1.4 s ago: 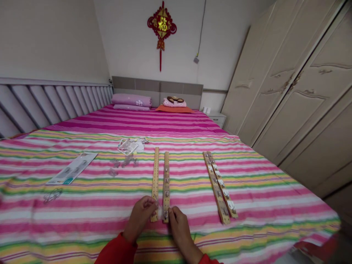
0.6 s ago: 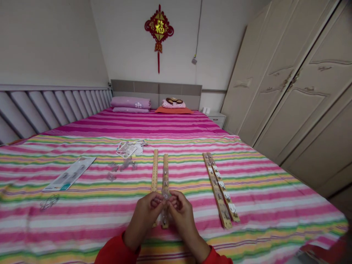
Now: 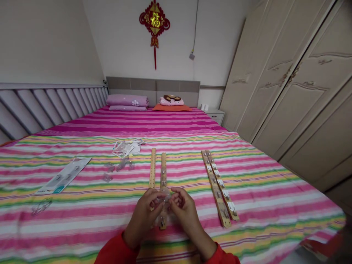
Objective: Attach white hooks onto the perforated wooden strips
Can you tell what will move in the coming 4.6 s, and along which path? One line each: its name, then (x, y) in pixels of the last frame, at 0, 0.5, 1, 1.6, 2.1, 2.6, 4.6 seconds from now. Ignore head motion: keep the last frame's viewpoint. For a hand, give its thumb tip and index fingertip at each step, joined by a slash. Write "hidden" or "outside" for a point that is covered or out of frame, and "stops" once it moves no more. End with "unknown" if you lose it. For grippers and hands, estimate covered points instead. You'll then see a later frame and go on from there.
clear adhesive hook: (166, 196) (167, 194) (163, 186) (164, 157) (163, 161) (164, 162) (164, 170)
left hand: (165, 201)/(167, 198) (164, 197)/(170, 193) (161, 188)/(163, 187) (163, 157)/(162, 157) (161, 160)/(161, 161) (161, 161)/(161, 162) (134, 167)/(134, 166)
right hand: (168, 199)/(170, 190) (171, 198)/(164, 179) (169, 184)/(170, 183) (167, 157)/(168, 157) (167, 161)/(166, 161) (167, 162)/(166, 162) (170, 173)/(169, 174)

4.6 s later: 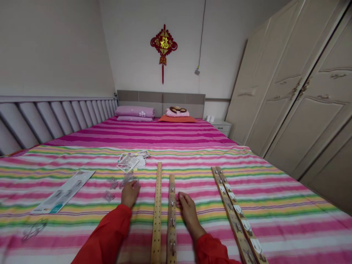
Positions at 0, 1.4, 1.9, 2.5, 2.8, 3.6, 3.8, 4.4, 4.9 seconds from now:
clear adhesive hook: (134, 182) (168, 214) (158, 227) (162, 228) (151, 218) (168, 228) (171, 225) (175, 196) (173, 172)
left hand: (139, 184)/(139, 183) (166, 220)/(163, 208) (160, 228)/(160, 217) (160, 234)/(164, 215) (152, 214)/(154, 211) (167, 221)/(172, 222) (166, 219)/(173, 222) (177, 197)/(173, 198) (173, 173)/(172, 173)
right hand: (179, 194)/(177, 194) (173, 214)/(175, 218) (183, 216)/(185, 219) (183, 224)/(184, 227) (177, 224)/(179, 226) (171, 225)/(169, 216) (173, 219)/(173, 213) (176, 192)/(177, 195) (175, 171)/(177, 175)

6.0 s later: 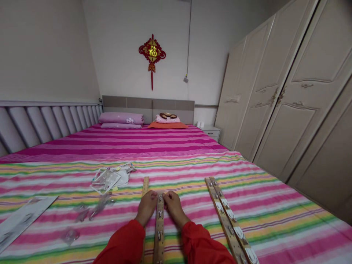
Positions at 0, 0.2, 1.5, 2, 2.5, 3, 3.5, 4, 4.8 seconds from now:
perforated wooden strip with a row of clear hooks: (159, 232) (159, 232) (159, 232) (159, 232) (159, 232) (159, 232) (160, 238) (170, 241) (217, 232)
clear adhesive hook: (160, 213) (160, 213) (160, 213) (160, 213) (160, 213) (160, 213) (160, 217) (164, 218) (210, 202)
clear adhesive hook: (161, 195) (161, 196) (160, 199) (160, 199) (160, 200) (160, 200) (160, 203) (162, 204) (207, 190)
left hand: (157, 196)/(159, 197) (157, 197)/(159, 198) (155, 199)/(158, 198) (157, 198)/(158, 199) (130, 233)/(131, 233) outside outside stops
right hand: (164, 193)/(166, 199) (164, 193)/(166, 200) (163, 197)/(166, 200) (163, 196)/(166, 200) (171, 223)/(171, 222) outside outside outside outside

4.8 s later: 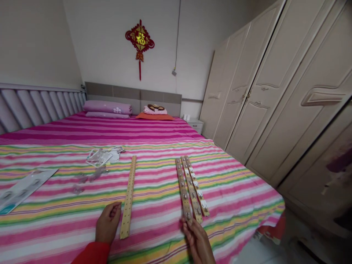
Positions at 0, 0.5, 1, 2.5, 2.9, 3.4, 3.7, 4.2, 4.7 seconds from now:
mostly bare perforated wooden strip: (130, 192) (130, 192) (137, 193) (139, 194) stops
clear adhesive hook: (78, 189) (78, 189) (78, 189) (81, 196) (121, 213) (127, 215) (121, 218) (129, 216) (136, 217)
left hand: (121, 206)/(121, 204) (124, 201)/(123, 201) (135, 203)/(135, 201) (95, 189)/(91, 198) (119, 193)/(128, 211) (117, 201)/(137, 203) (116, 204)/(136, 203) (120, 205)/(140, 203) (130, 213)/(133, 213)
right hand: (190, 221)/(188, 217) (188, 226)/(188, 223) (148, 223)/(148, 226) (142, 210)/(141, 215) (142, 206)/(141, 207) (138, 213)/(137, 210) (126, 236)/(120, 225) (135, 212)/(138, 212) (141, 209)/(144, 209)

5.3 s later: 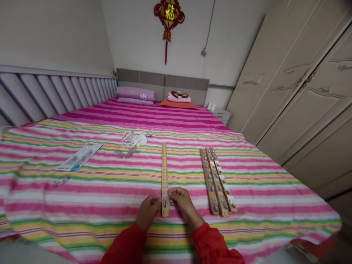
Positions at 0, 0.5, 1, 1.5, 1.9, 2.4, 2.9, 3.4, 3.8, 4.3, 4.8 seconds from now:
clear adhesive hook: (126, 155) (126, 155) (126, 155) (126, 155) (126, 155) (126, 155) (126, 156) (147, 166) (166, 180) (171, 182) (167, 184)
left hand: (164, 198)/(160, 202) (166, 196)/(160, 202) (163, 196)/(159, 202) (163, 194)/(158, 201) (163, 191)/(158, 199) (131, 160)/(129, 158) (128, 160)/(127, 161) (146, 175)/(144, 176) (162, 188)/(163, 189) (166, 188)/(165, 189) (163, 186)/(159, 183)
right hand: (168, 192)/(169, 193) (167, 193)/(168, 194) (167, 197)/(170, 198) (166, 203)/(171, 204) (166, 201)/(170, 206) (174, 185)/(173, 189) (175, 186)/(174, 191) (174, 182)/(174, 185) (165, 188)/(168, 183) (172, 184)/(172, 189) (171, 187)/(171, 193)

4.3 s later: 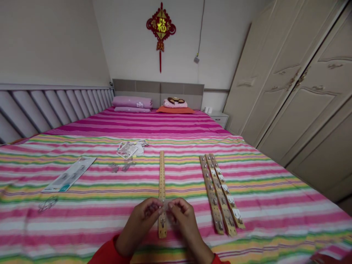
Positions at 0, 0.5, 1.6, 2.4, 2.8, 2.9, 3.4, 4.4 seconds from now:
clear adhesive hook: (166, 207) (162, 208) (161, 202) (161, 196) stops
left hand: (163, 210)/(162, 209) (160, 206)/(156, 201) (160, 201)/(161, 201) (161, 197)/(160, 196) (161, 197)/(160, 197) (161, 197)/(161, 196) (161, 197)/(160, 197) (160, 199)/(160, 193)
right hand: (170, 204)/(171, 208) (168, 207)/(169, 213) (165, 193)/(165, 194) stops

